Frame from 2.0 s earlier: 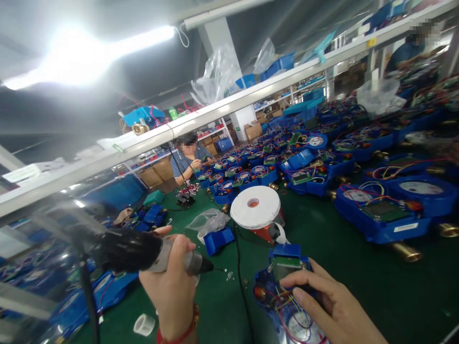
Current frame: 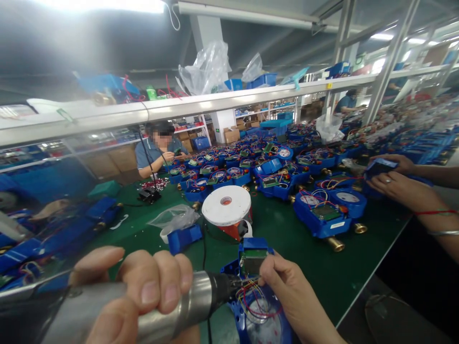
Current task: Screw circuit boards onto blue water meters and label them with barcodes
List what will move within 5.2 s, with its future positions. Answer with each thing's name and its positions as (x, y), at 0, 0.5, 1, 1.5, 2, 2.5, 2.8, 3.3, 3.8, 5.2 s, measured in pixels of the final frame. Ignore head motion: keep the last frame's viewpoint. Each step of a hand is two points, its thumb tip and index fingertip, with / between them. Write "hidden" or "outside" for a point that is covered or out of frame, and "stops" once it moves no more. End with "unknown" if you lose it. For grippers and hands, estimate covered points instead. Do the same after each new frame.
black and silver electric screwdriver: (118, 312) (103, 315) (117, 330) (152, 299) (167, 295) hidden outside outside (131, 290) (151, 294)
left hand: (119, 298)/(114, 255) (136, 286)/(125, 249) (146, 295)/(112, 265) (194, 258)/(165, 243) (207, 254)/(176, 239) outside outside (90, 332)/(62, 321) (97, 271)/(96, 243) (196, 266)/(158, 248)
right hand: (261, 262)/(264, 290) (260, 263)/(264, 299) (258, 261)/(250, 257) (259, 263)/(249, 260) (261, 262)/(254, 268) (258, 263)/(250, 263) (255, 270)/(250, 266) (255, 274)/(249, 273) (250, 284)/(244, 278) (259, 266)/(248, 256)

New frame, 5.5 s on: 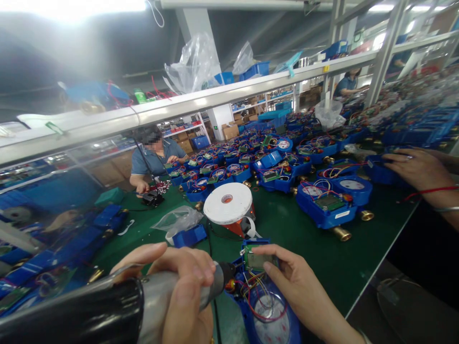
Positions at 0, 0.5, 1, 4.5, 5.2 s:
black and silver electric screwdriver: (147, 303) (166, 297) (68, 303) (148, 282) (181, 302)
blue water meter: (264, 298) (264, 298) (264, 298) (263, 284) (268, 293)
left hand: (194, 263)/(160, 251) (215, 256)/(174, 243) (135, 255)/(102, 250) (166, 274)/(144, 242) (221, 277)/(187, 249)
right hand: (261, 260)/(250, 254) (266, 255)/(260, 256) (263, 259)/(253, 256) (275, 260)/(264, 228) (274, 263)/(264, 231)

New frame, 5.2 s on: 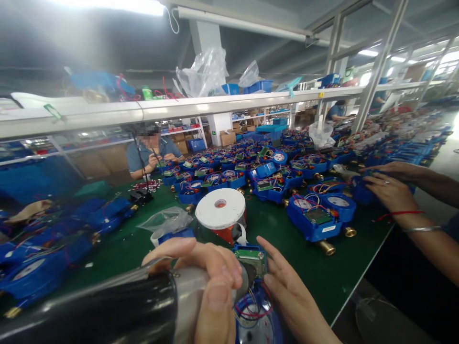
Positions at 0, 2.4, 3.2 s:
black and silver electric screwdriver: (169, 304) outside outside
blue water meter: (255, 301) (252, 312) (253, 304)
green circuit board with display: (250, 261) (251, 273) (245, 276)
left hand: (223, 272)/(190, 244) (204, 336)/(202, 298) (235, 296)/(227, 265)
right hand: (265, 270)/(256, 238) (263, 278)/(249, 248) (265, 267)/(261, 266)

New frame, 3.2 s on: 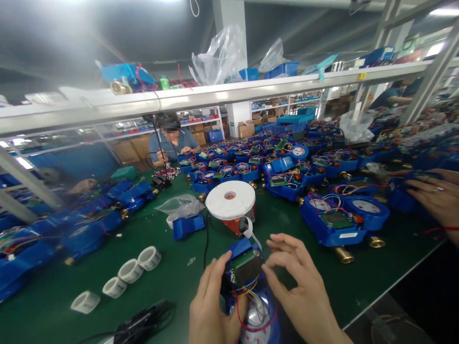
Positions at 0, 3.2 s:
blue water meter: (251, 296) (287, 227)
green circuit board with display: (246, 269) (285, 204)
left hand: (235, 285)/(229, 256) (285, 237)/(281, 239)
right hand: (267, 264)/(263, 262) (406, 278)/(396, 254)

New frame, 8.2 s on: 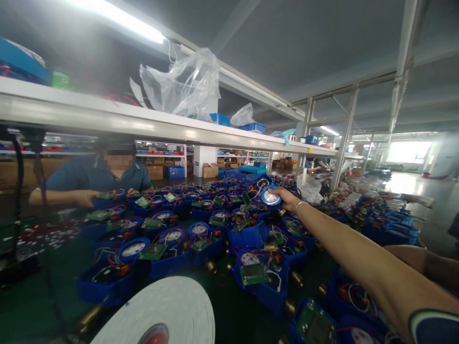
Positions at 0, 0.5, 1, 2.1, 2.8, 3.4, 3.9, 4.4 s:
blue water meter: (266, 196) (321, 212) hidden hidden hidden hidden hidden hidden
green circuit board with display: (246, 199) (253, 192) hidden hidden hidden hidden hidden hidden
right hand: (266, 188)/(264, 189) (321, 194)/(307, 203) unknown

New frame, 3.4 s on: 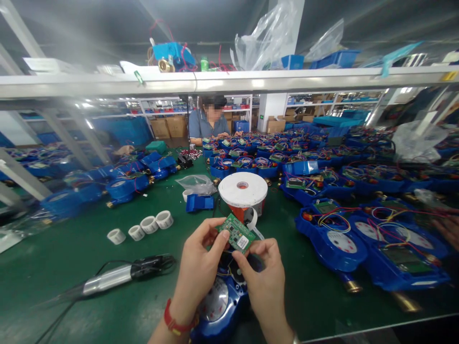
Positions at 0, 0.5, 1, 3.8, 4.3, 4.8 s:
blue water meter: (221, 296) (229, 284) (234, 278) (229, 265) (229, 265) (237, 287)
green circuit board with display: (237, 235) (260, 246) stops
small roll of barcode labels: (187, 195) (187, 195) (187, 195) (187, 195) (164, 186) (207, 280)
left hand: (229, 229)/(229, 222) (221, 266)/(216, 238) (222, 323)/(223, 280) (173, 204)/(172, 199) (168, 186)/(167, 185) (198, 320)/(207, 293)
right hand: (237, 250)/(253, 256) (247, 253)/(249, 239) (258, 267)/(256, 256) unknown

